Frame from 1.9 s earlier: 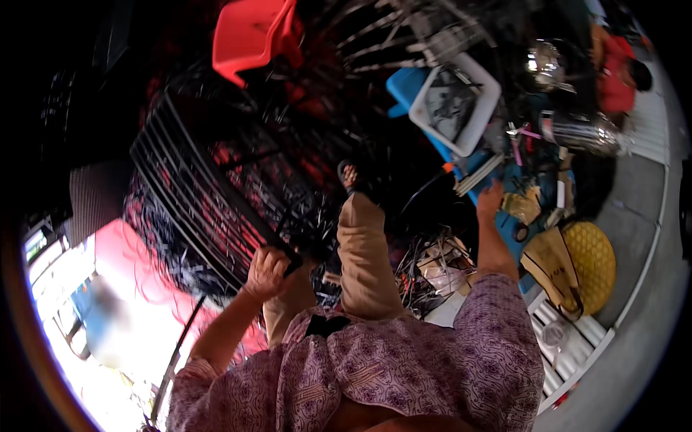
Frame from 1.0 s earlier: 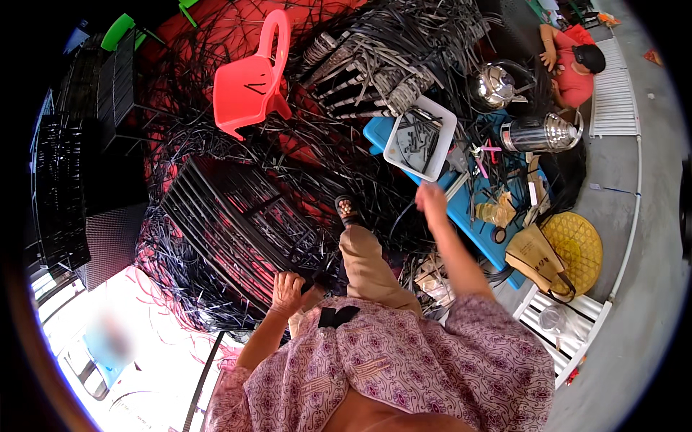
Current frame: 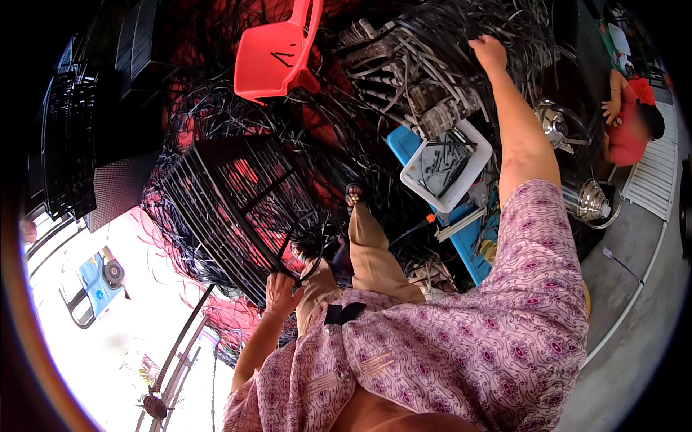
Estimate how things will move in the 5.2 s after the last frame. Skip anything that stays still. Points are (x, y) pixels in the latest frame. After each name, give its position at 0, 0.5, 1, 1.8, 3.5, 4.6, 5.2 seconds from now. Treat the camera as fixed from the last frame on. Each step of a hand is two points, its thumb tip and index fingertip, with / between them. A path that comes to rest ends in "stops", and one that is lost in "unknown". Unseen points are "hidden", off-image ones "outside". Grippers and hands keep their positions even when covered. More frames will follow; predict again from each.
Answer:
bundle of black plastic weaving strips: hidden hidden (465, 47) (475, 46) hidden (196, 420) (88, 324)
left hand: (302, 290)/(293, 284) (303, 291)/(295, 284) (303, 290)/(294, 284) (302, 290)/(295, 284) (294, 289)/(288, 283) outside/(202, 423) (105, 401)/(101, 374)
right hand: (471, 41)/(477, 39) (478, 46)/(482, 51) (460, 61)/(475, 46) (461, 61)/(476, 44) unknown

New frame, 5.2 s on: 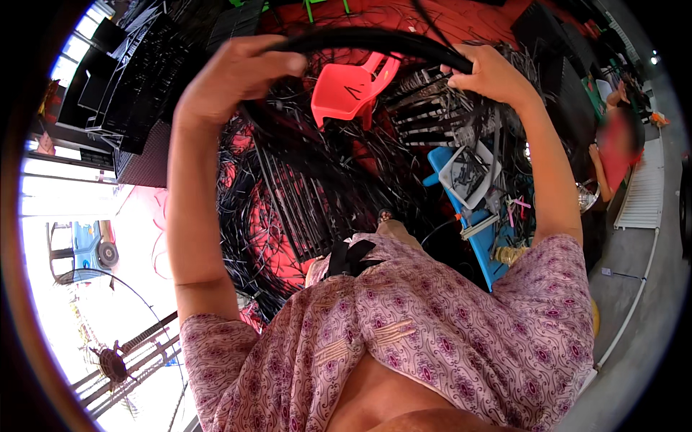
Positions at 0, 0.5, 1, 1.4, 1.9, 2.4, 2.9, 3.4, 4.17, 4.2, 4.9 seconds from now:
bundle of black plastic weaving strips: (368, 39) (144, 119) (166, 100) (361, 62) (481, 81) (319, 98) (289, 116) (350, 144) (357, 170) (359, 170) (340, 189)
left hand: (299, 59)/(294, 66) (103, 78)/(118, 63) (114, 85)/(127, 76) (364, 27)/(366, 42) (489, 77)/(479, 95) (245, 73)/(263, 85) (279, 78)/(288, 96) (355, 137)/(359, 153) (370, 179)/(369, 191) (371, 180)/(369, 191) (342, 182)/(354, 196)
right hand: (458, 83)/(454, 70) (518, 85)/(518, 82) (550, 87)/(549, 83) (544, 51)/(544, 54) (524, 26)/(520, 31) (587, 74)/(575, 73) (493, 81)/(481, 89) (443, 112)/(423, 104) (368, 154)/(371, 155) (368, 156)/(371, 159) (390, 158)/(382, 162)

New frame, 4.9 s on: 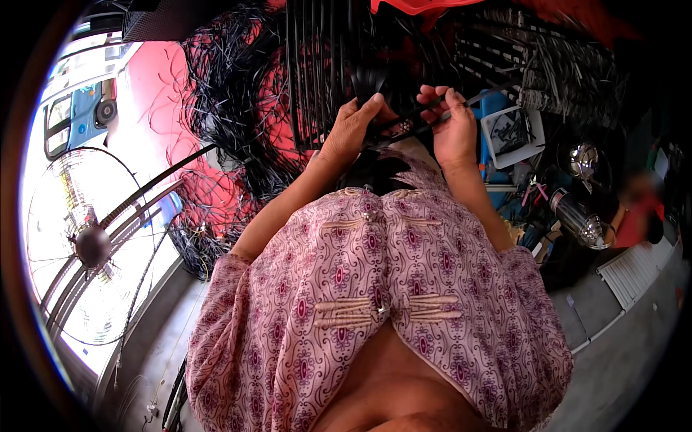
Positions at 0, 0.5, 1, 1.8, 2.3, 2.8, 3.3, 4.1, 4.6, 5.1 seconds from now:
bundle of black plastic weaving strips: (373, 99) (390, 126) (411, 117) (370, 62) (343, 71) (362, 89) (346, 93) (353, 97) (363, 110) (359, 102)
left hand: (379, 94)/(388, 115) (392, 142)/(390, 150) (385, 158)/(380, 164) (375, 83)/(388, 106) (354, 101)/(368, 104) (357, 121)/(368, 123) (354, 111)/(372, 120) (358, 120)/(371, 127) (365, 132)/(374, 137) (356, 121)/(369, 130)
right hand: (452, 90)/(439, 89) (435, 88)/(394, 94) (449, 71)/(441, 59) (372, 53)/(377, 51) (413, 40)/(406, 35) (517, 37)/(496, 16) (555, 56)/(542, 56) (445, 57)/(434, 62) (450, 49)/(427, 53) (461, 54)/(452, 52)

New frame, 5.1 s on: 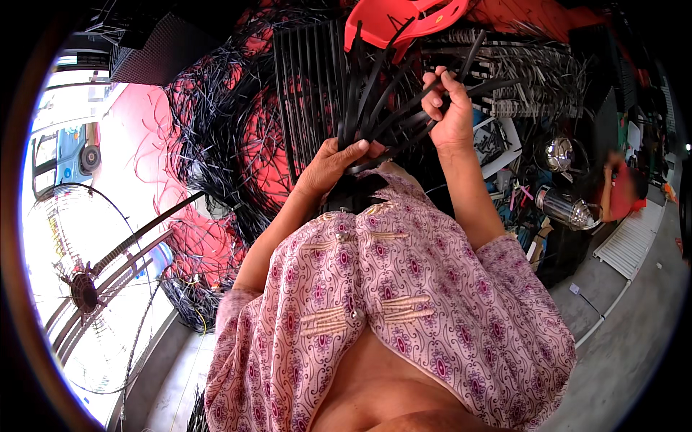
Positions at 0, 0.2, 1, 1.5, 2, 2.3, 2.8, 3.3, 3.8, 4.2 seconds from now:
bundle of black plastic weaving strips: (368, 124) (360, 130) (358, 124) (337, 121) (347, 134) (354, 139) (360, 144) (337, 128) (333, 119) (349, 120)
left hand: (366, 141)/(376, 150) (365, 138)/(374, 150) (362, 135)/(371, 147) (337, 123)/(351, 135) (346, 141)/(356, 150) (350, 152)/(359, 161) (359, 164)/(364, 175) (328, 129)/(350, 138) (345, 125)/(354, 144) (358, 135)/(361, 152)
right hand: (447, 74)/(440, 74) (445, 75)/(434, 82) (414, 82)/(404, 91) (427, 88)/(416, 97) (422, 92)/(410, 101) (440, 78)/(425, 80) (448, 73)/(433, 71) (473, 78)/(465, 90) (413, 81)/(413, 92) (362, 97)/(365, 101)

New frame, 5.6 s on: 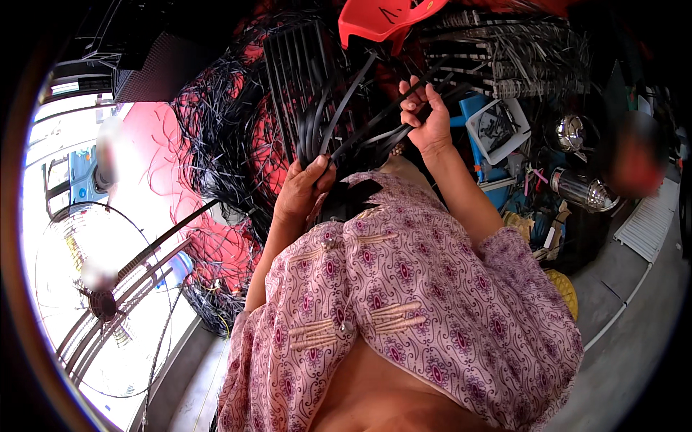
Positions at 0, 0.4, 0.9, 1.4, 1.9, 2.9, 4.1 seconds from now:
bundle of black plastic weaving strips: (330, 146) (335, 149) (344, 139) (320, 148) (330, 155) (422, 109) (273, 153)
left hand: (324, 155)/(325, 173) (335, 155)/(339, 169) (350, 157)/(358, 168) (318, 148)/(338, 159) (331, 162)/(343, 176) (295, 165)/(303, 178) (268, 147)/(289, 144)
right hand: (432, 84)/(416, 81) (456, 75)/(438, 75) (395, 87)/(388, 91) (420, 93)/(417, 111) (429, 87)/(420, 82) (586, 77)/(580, 69) (630, 116)/(618, 112)

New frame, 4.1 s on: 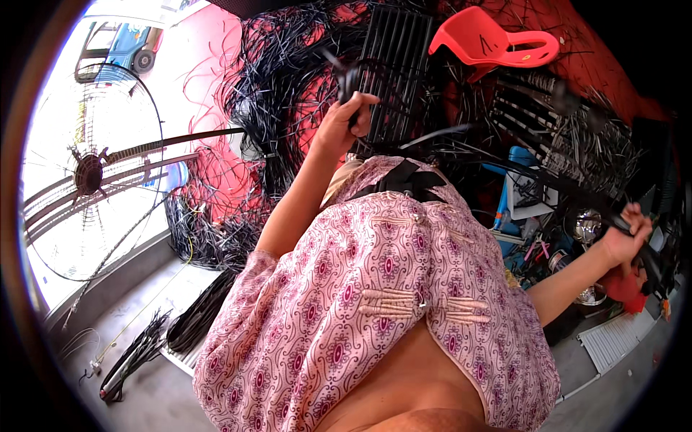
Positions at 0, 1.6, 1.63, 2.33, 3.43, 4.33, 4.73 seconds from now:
bundle of black plastic weaving strips: (362, 99) (458, 135) (459, 135) (458, 128) (439, 112) (468, 113) (455, 104)
left hand: (355, 93)/(375, 101) (431, 149)/(427, 164) (430, 150)/(426, 165) (424, 145)/(420, 162) (446, 118)/(443, 140) (453, 132)/(462, 131) (442, 107)/(450, 119)
right hand: (648, 226)/(641, 218) (579, 109)/(569, 96) (583, 110)/(573, 97) (588, 103)/(579, 92) (476, 115)/(467, 111) (476, 91)/(469, 86) (507, 92)/(497, 85)

